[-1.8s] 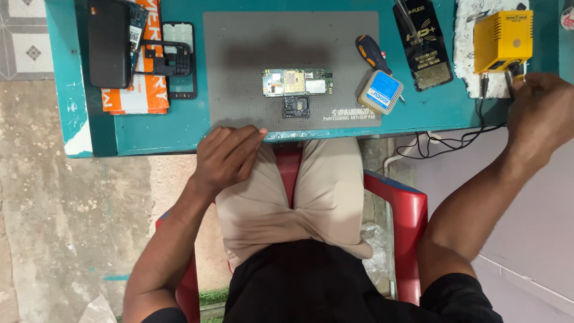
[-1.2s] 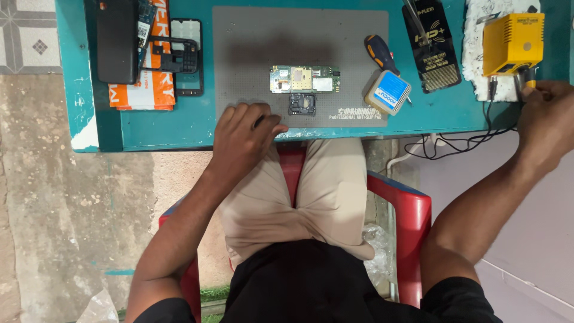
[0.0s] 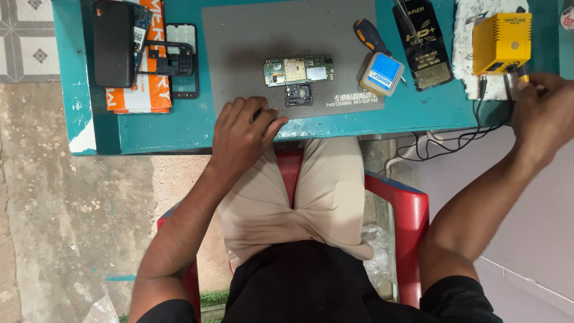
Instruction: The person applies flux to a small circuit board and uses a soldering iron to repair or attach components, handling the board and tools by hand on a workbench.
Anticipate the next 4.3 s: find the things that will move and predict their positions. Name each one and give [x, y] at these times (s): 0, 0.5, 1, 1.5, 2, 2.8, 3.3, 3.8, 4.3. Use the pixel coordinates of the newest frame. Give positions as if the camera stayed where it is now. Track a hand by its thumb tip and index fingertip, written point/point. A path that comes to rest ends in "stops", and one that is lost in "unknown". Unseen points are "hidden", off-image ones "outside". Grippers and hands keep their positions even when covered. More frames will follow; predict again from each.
soldering iron with yellow and black handle: [523, 79] [531, 71] [527, 79] [538, 88] [548, 95] [314, 161] [297, 159] stops
left hand: [284, 124]/[274, 114] [285, 123]/[274, 113] [285, 124]/[274, 114] [284, 123]/[274, 113] [284, 123]/[274, 114] [311, 170]/[314, 150] [299, 170]/[306, 164] [298, 168]/[303, 162] [302, 166]/[306, 160]
right hand: [526, 94]/[532, 78] [539, 92]/[537, 79] [542, 98]/[545, 83] [550, 97]/[550, 92] [554, 110]/[555, 104] [320, 168]/[321, 153] [425, 78]/[428, 71] unknown

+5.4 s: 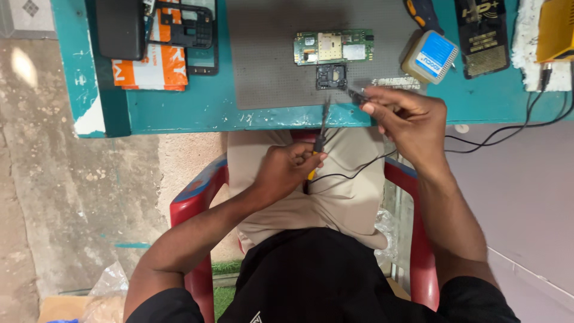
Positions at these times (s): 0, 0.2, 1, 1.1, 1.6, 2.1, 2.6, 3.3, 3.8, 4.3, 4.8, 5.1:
small tub of yellow flux: [429, 58] [429, 58] [429, 58] [429, 58] [429, 58] [429, 58] [429, 58] [429, 58] [429, 58] [429, 58] [431, 71] [432, 71]
clear lid with blue label: [436, 53] [436, 53] [436, 53] [436, 53] [436, 53] [436, 53] [436, 53] [436, 53] [436, 53] [436, 53] [438, 68] [438, 67]
scalpel with thin metal blade: [361, 97] [356, 102] [356, 98] [353, 108] [356, 109] [355, 106] [356, 106] [356, 107] [389, 83] [394, 81] stops
left hand: [323, 158]/[320, 156] [327, 162]/[318, 161] [327, 164]/[317, 166] [327, 164]/[317, 164] [327, 167]/[309, 167] [328, 167]/[309, 168] [327, 165]/[313, 166] [325, 163]/[318, 167] [322, 162]/[325, 160] stops
right hand: [369, 108]/[371, 91] [357, 103]/[359, 94] [357, 106]/[360, 97] [353, 110]/[354, 102] [352, 111]/[354, 103] [353, 110]/[355, 101] [354, 109]/[357, 101] [354, 109]/[356, 99] [391, 88]/[396, 83] [417, 80]/[456, 41] [420, 99]/[441, 62] [413, 94]/[441, 74]

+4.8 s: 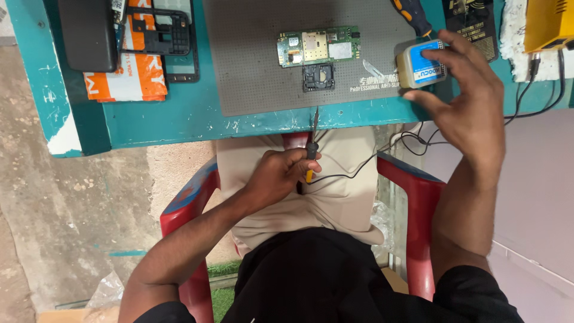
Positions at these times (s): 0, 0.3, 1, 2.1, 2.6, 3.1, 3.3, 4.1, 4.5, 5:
soldering iron with yellow and black handle: [312, 150] [312, 150] [313, 152] [313, 150] [305, 154] [303, 161] [303, 164] [297, 165] [296, 166] [305, 158]
small tub of yellow flux: [420, 66] [420, 65] [420, 66] [404, 70] [358, 117] [325, 152] [327, 156] [326, 157] [338, 151] [422, 57]
clear lid with blue label: [426, 63] [427, 62] [427, 62] [412, 66] [368, 114] [329, 149] [361, 136] [450, 17] stops
left hand: [315, 164]/[319, 163] [315, 165]/[317, 162] [315, 164]/[318, 162] [315, 165]/[318, 160] [308, 169]/[323, 164] [304, 177]/[316, 175] [301, 180]/[311, 181] [293, 181]/[305, 181] [296, 180]/[310, 181] [307, 173]/[318, 173]
right hand: [409, 94]/[430, 56] [402, 89]/[430, 68] [411, 82]/[431, 68] [395, 90]/[419, 47] [358, 142]/[369, 94] [334, 180]/[328, 138] [362, 163]/[362, 119] [378, 142]/[396, 78] [346, 169]/[348, 105] [414, 82]/[447, 28]

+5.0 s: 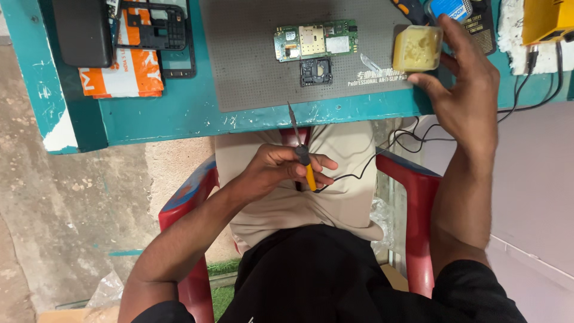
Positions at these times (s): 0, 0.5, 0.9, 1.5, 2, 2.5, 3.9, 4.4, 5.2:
scalpel with thin metal blade: [381, 74] [377, 73] [373, 74] [374, 77] [367, 94] [370, 99] [440, 50] [434, 53] [434, 55]
right hand: [411, 76]/[441, 21] [378, 82]/[380, 75] [374, 78]/[385, 77] [377, 86]/[383, 72] [359, 124]/[372, 93] [373, 105]/[383, 95] [443, 57]/[445, 47] [433, 60]/[436, 46] [435, 58]/[440, 51]

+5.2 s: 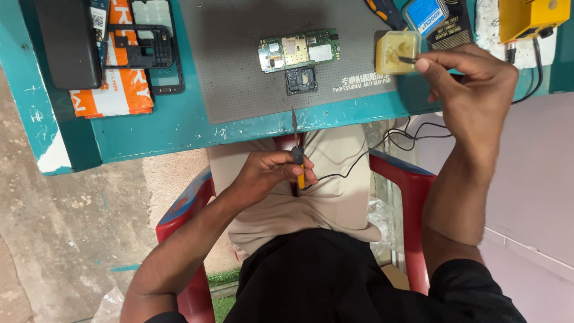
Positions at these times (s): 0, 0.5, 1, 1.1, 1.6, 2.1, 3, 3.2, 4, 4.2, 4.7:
soldering iron with yellow and black handle: [298, 154] [300, 148] [296, 148] [296, 147] [296, 148] [296, 147] [297, 147] [297, 148] [300, 142] stops
scalpel with thin metal blade: [416, 61] [395, 81] [422, 73] [420, 73] [429, 79] [425, 73] [429, 66] [434, 62] [327, 99] stops
left hand: [300, 168]/[310, 165] [302, 160]/[310, 157] [300, 161]/[307, 163] [299, 161]/[306, 164] [299, 161]/[307, 157] [299, 160]/[307, 158] [300, 161]/[308, 158] [300, 161]/[308, 157] [304, 158]/[302, 153] stops
right hand: [419, 63]/[423, 56] [395, 85]/[400, 74] [424, 80]/[428, 68] [422, 81]/[426, 69] [433, 84]/[436, 71] [431, 78]/[430, 68] [439, 74]/[436, 64] [444, 69]/[442, 61] [334, 102]/[333, 92] stops

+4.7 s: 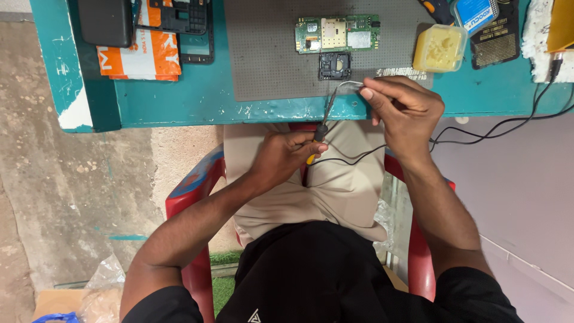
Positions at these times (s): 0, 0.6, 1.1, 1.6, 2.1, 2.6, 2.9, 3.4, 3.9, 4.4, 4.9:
scalpel with thin metal blade: [361, 84] [360, 85] [359, 85] [363, 86] [353, 92] [353, 88] [351, 90] [359, 88] [360, 88] [358, 91] [357, 93]
right hand: [366, 89]/[368, 80] [363, 91]/[365, 81] [364, 90]/[366, 80] [366, 90]/[368, 80] [358, 93]/[358, 85] [356, 96]/[359, 84] [353, 98]/[355, 88] [362, 95]/[364, 85] [363, 93]/[365, 83] [364, 89]/[361, 82] [365, 91]/[360, 87]

